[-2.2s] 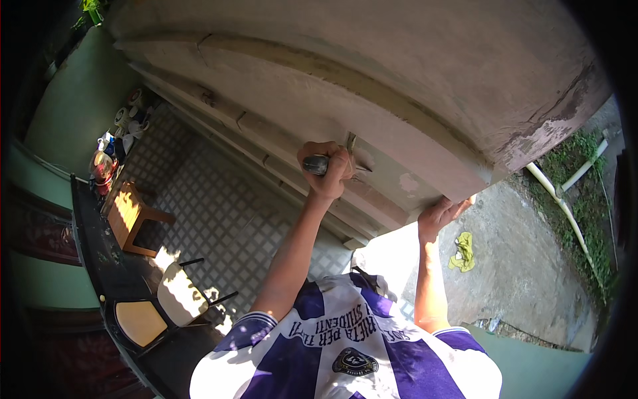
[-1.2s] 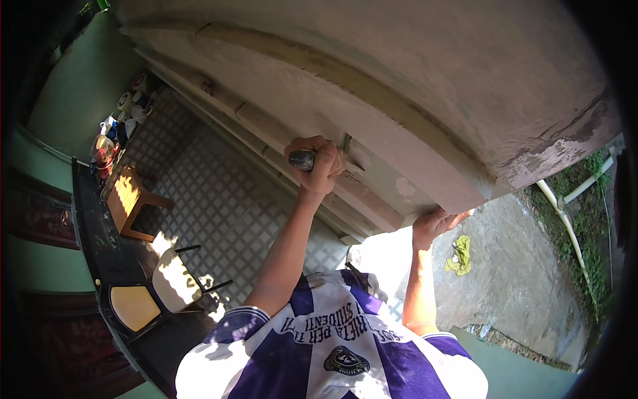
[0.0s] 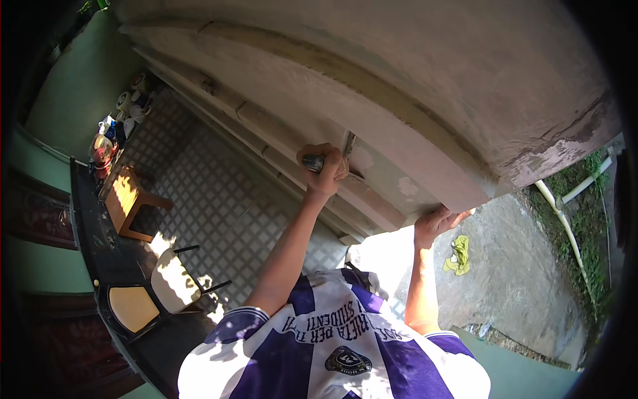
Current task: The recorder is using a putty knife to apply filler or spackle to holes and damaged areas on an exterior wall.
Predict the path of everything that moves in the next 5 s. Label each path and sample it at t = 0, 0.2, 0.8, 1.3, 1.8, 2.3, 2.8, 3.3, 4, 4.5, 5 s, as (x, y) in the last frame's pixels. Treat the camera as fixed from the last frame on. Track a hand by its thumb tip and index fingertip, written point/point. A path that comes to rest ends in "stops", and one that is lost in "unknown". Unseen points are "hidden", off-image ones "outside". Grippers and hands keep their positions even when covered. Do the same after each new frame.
putty knife with dark handle: (323, 164) (300, 162) (305, 166) (306, 166) (314, 174) (318, 177) (315, 167) (316, 174) (309, 164) (300, 166) (307, 163)
left hand: (326, 153)/(319, 168) (301, 149)/(298, 168) (305, 152)/(301, 169) (302, 155)/(299, 172) (316, 161)/(311, 177) (331, 163)/(320, 178) (319, 153)/(310, 169) (322, 160)/(312, 171) (304, 150)/(300, 166) (292, 152)/(290, 168) (300, 150)/(296, 166)

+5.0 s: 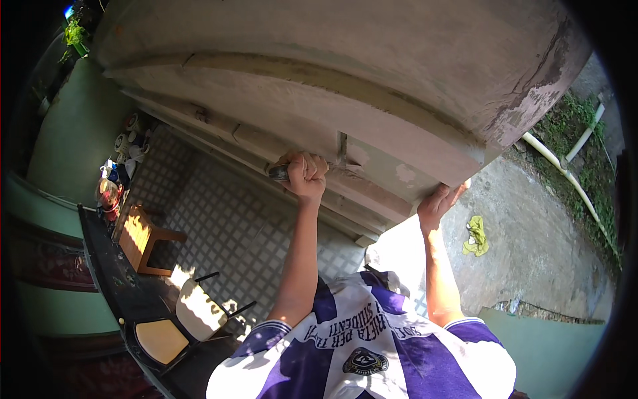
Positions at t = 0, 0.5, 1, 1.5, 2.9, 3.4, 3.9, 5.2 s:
putty knife with dark handle: (305, 170) (303, 171) (307, 169) (303, 175) (307, 173) (305, 175) (303, 176) (309, 189)
left hand: (296, 158)/(296, 174) (295, 158)/(294, 174) (301, 158)/(302, 174) (295, 159)/(296, 177) (301, 160)/(300, 176) (298, 162)/(298, 178) (297, 162)/(297, 179) (306, 178)/(303, 195)

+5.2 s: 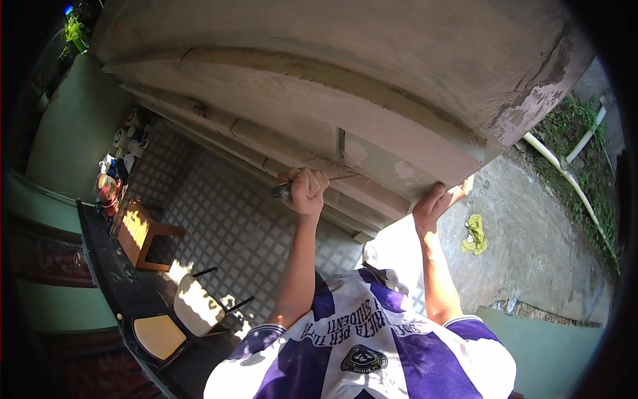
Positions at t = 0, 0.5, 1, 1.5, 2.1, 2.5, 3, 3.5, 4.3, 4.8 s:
putty knife with dark handle: (305, 186) (347, 211) (378, 177) (375, 177) (374, 187) (367, 195) (364, 186) (353, 183) (370, 194) (379, 176)
left hand: (302, 175)/(299, 191) (370, 254)/(355, 220) (260, 114)/(242, 129) (251, 124)/(234, 134) stops
right hand: (436, 188)/(451, 173) (338, 234)/(348, 195) (355, 176)/(372, 172) (372, 159)/(373, 173) (368, 167)/(367, 177) (361, 164)/(360, 174) (357, 165)/(356, 177) (351, 162)/(353, 175) (361, 170)/(364, 182) (376, 183)/(382, 169)

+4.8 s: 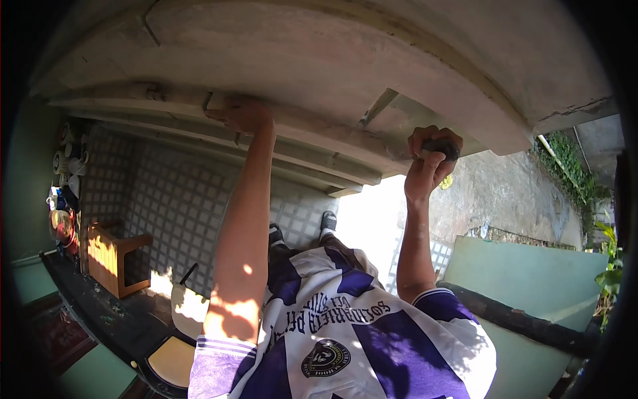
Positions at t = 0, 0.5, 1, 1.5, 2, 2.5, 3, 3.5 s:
putty knife with dark handle: (437, 149) (431, 168) (419, 160) (423, 163) (427, 169) (422, 163) (421, 164) (421, 173)
right hand: (444, 158)/(430, 139) (419, 137)/(420, 154) (422, 140)/(415, 157) (428, 143)/(423, 162) (429, 146)/(424, 167) (425, 141)/(421, 163) (426, 145)/(420, 166) (417, 149)/(415, 169)

